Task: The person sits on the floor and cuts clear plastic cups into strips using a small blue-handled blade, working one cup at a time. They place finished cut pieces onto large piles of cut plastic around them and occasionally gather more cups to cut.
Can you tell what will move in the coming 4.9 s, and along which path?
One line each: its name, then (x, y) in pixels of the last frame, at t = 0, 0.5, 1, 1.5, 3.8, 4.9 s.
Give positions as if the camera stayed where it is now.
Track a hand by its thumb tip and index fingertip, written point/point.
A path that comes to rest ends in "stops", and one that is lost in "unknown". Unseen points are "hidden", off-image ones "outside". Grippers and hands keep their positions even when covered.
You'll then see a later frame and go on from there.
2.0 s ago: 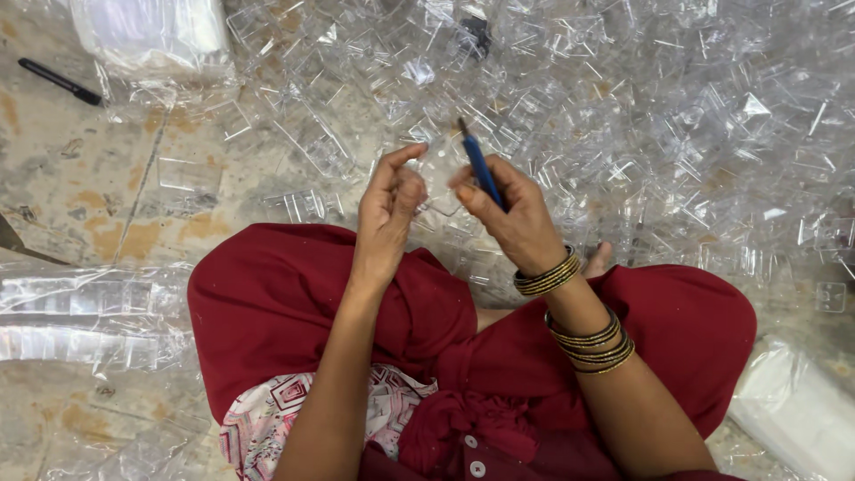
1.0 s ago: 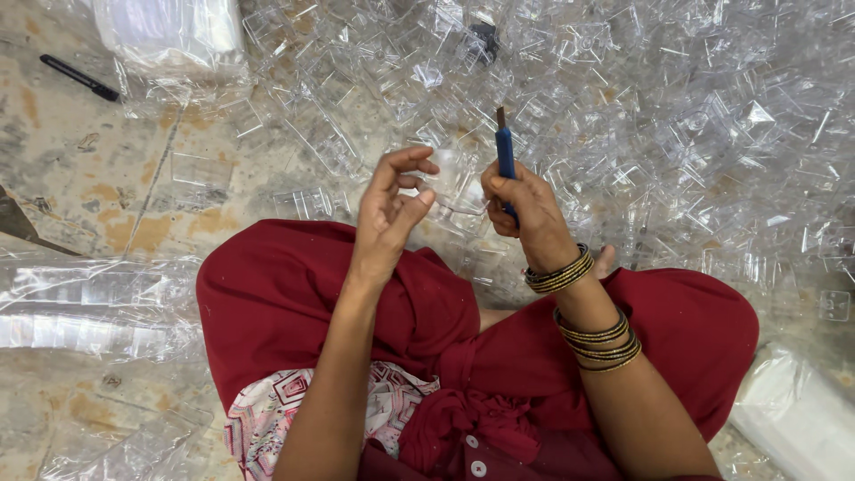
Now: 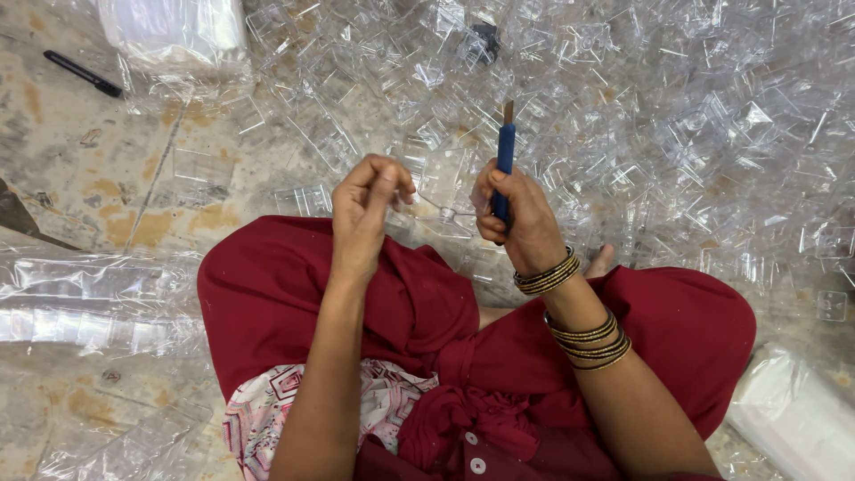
blue-handled blade: (505, 162) (495, 177) (486, 188) (468, 170) (490, 304) (443, 213)
clear plastic cup: (444, 200) (447, 210) (440, 211) (399, 195) hidden (411, 174)
left hand: (395, 172)/(409, 186) (423, 209)/(426, 204) (430, 216)/(433, 203) (381, 182)/(394, 140) unknown
right hand: (500, 172)/(492, 193) (480, 190)/(480, 193) (471, 196)/(476, 192) (477, 192)/(460, 179) (479, 318)/(493, 280) (410, 228)/(449, 227)

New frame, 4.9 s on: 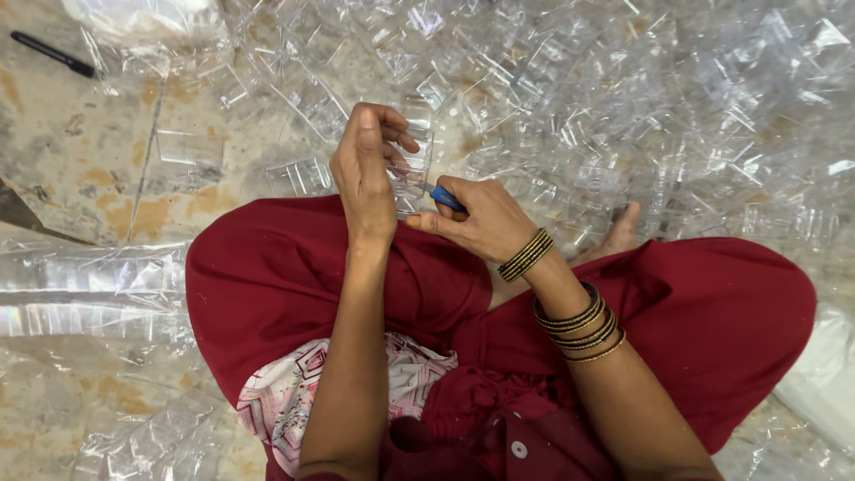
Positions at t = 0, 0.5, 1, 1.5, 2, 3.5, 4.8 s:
blue-handled blade: (452, 202) (448, 215) (450, 232) (452, 209) (444, 229) (482, 187) (497, 218)
clear plastic cup: (409, 163) (417, 177) (423, 186) (400, 192) (387, 194) (415, 197) (432, 195)
left hand: (362, 117)/(400, 128) (376, 129)/(412, 138) (373, 139)/(416, 147) (317, 148)/(371, 138) (312, 171)/(361, 148) (360, 130)/(424, 158) (384, 134)/(434, 163)
right hand: (414, 223)/(460, 216) (415, 230)/(457, 227) (416, 240)/(465, 246) (412, 240)/(461, 227) (411, 226)/(445, 239) (436, 229)/(457, 159) (495, 232)/(469, 194)

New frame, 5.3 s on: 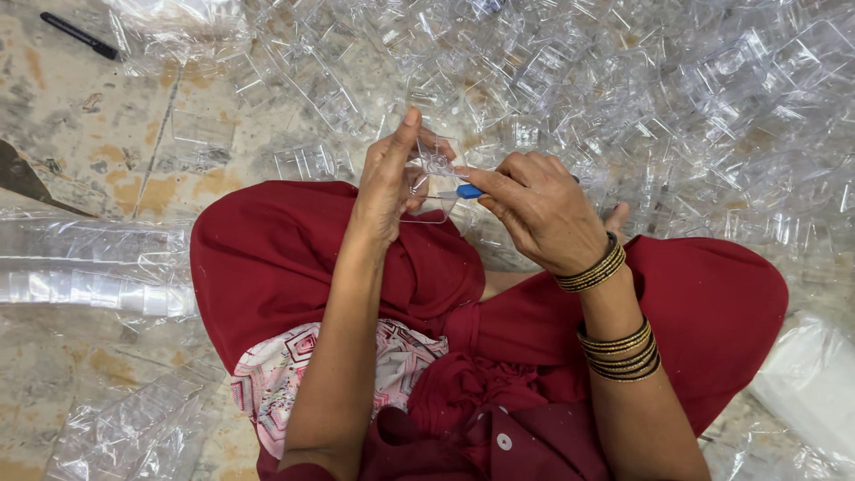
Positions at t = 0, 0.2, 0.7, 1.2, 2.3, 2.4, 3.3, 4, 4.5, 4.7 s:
blue-handled blade: (486, 190) (484, 190) (482, 182) (481, 169) (480, 156) (494, 161) (487, 155) (485, 184) (478, 195) (474, 197)
clear plastic cup: (432, 178) (431, 180) (430, 174) (429, 165) (434, 157) (431, 152) (427, 158) (431, 157) (447, 165) (446, 165)
left hand: (407, 113)/(439, 153) (406, 114)/(440, 154) (409, 114)/(441, 154) (406, 111)/(443, 148) (392, 105)/(440, 149) (387, 104)/(435, 144) (384, 105)/(430, 137) (407, 120)/(418, 129) (441, 136)/(429, 134) (438, 138)/(429, 136)
right hand: (481, 202)/(465, 168) (480, 203)/(462, 168) (476, 196)/(460, 157) (478, 179)/(466, 144) (472, 164)/(473, 137) (471, 169)/(471, 146) (478, 165)/(467, 144) (451, 206)/(475, 193) (440, 204)/(480, 212) (438, 205)/(477, 215)

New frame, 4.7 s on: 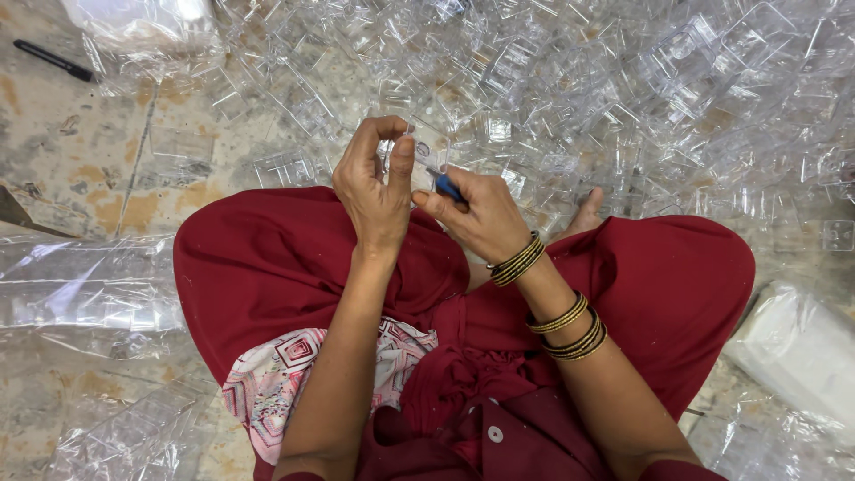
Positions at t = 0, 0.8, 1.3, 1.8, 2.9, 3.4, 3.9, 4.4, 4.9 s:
blue-handled blade: (452, 190) (465, 178) (477, 186) (485, 186) (455, 199) (468, 168) (480, 165) (481, 174) (497, 159)
clear plastic cup: (421, 159) (409, 157) (405, 149) (410, 145) (397, 148) (415, 174) (420, 170) (429, 179) (444, 166)
left hand: (411, 133)/(403, 133) (358, 127)/(403, 134) (359, 140)/(413, 108) (436, 170)/(423, 106) (384, 146)/(380, 115) (392, 166)/(407, 139) (402, 163)/(425, 157) (420, 162)/(446, 140) (429, 164)/(456, 139)
right hand: (417, 199)/(457, 207) (432, 182)/(446, 189) (460, 167)/(450, 171) (461, 172)/(458, 169) (431, 205)/(427, 189) (430, 193)/(434, 159) (446, 183)/(453, 156) (462, 179)/(462, 152) (476, 161)/(479, 143)

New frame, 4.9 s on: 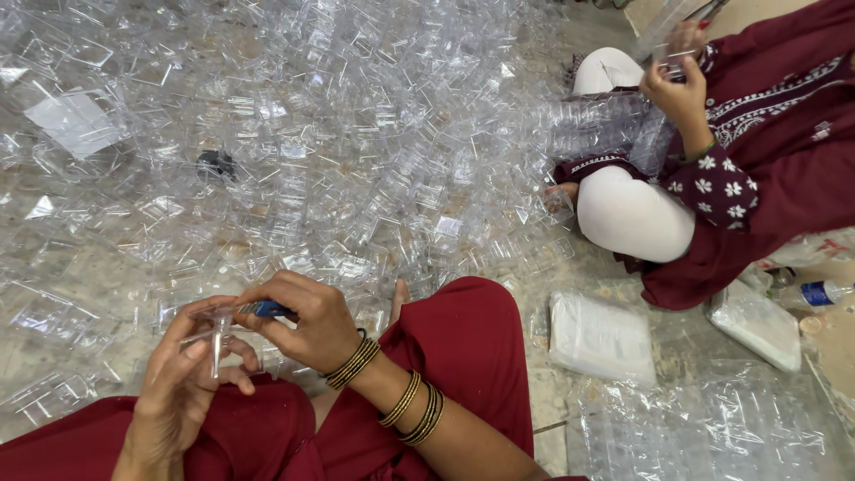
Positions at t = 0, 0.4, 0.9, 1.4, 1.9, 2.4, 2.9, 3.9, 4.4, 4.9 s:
blue-handled blade: (271, 309) (269, 302) (288, 290) (281, 313) (268, 330) (266, 354) (276, 357) (234, 392) (262, 312) (269, 308)
clear plastic cup: (218, 335) (217, 349) (259, 341) (243, 354) (234, 353) (212, 367) (191, 377) (170, 383) (170, 332) (209, 305)
left hand: (197, 342)/(231, 301) (206, 333)/(238, 303) (238, 370)/(234, 304) (258, 366)/(244, 317) (239, 351)/(224, 311) (218, 348)/(218, 314) (142, 360)/(160, 317) (72, 373)/(143, 344) (65, 310)/(148, 279) (126, 278)/(206, 270)
right hand: (249, 319)/(245, 302) (241, 324)/(255, 304) (262, 302)/(277, 303) (248, 328)/(265, 333) (212, 339)/(217, 340) (204, 364)/(207, 379) (224, 356)/(226, 376) (209, 411)/(191, 386) (271, 331)/(235, 314) (249, 359)/(269, 310)

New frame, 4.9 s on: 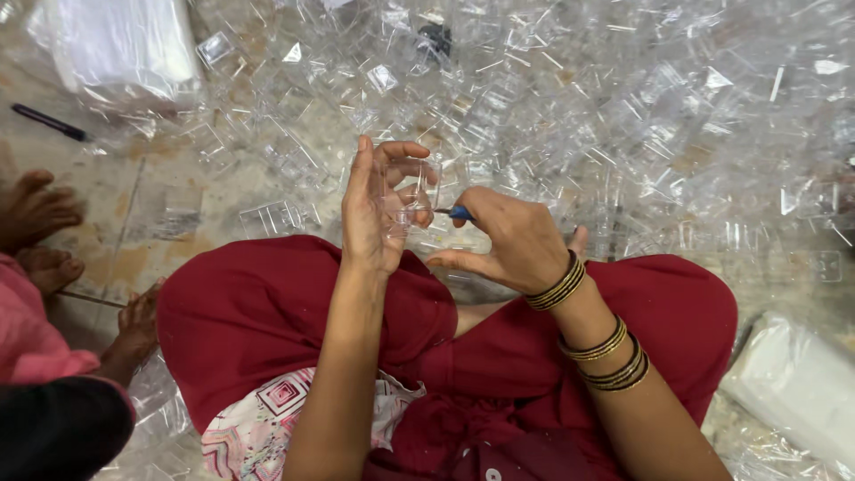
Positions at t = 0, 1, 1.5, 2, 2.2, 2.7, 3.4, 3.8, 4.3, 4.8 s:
blue-handled blade: (465, 214) (456, 226) (449, 223) (456, 238) (455, 236) (458, 225) (459, 210) (463, 214) (468, 224) (456, 215)
clear plastic cup: (413, 191) (405, 213) (397, 213) (396, 217) (401, 220) (403, 223) (399, 205) (403, 209) (385, 200) (393, 206)
left hand: (357, 142)/(417, 155) (358, 157)/(413, 165) (348, 159)/(406, 166) (352, 164)/(405, 171) (354, 164)/(408, 171) (357, 168)/(410, 173) (346, 167)/(401, 169) (352, 165)/(405, 173) (332, 163)/(384, 163) (336, 169)/(378, 159)
right hand: (435, 256)/(464, 216) (434, 251)/(430, 223) (426, 244)/(416, 213) (434, 259)/(425, 236) (432, 259)/(423, 234) (431, 249)/(426, 220) (434, 227)/(429, 197) (437, 232)/(435, 203) (440, 236)/(435, 209) (441, 231)/(431, 213)

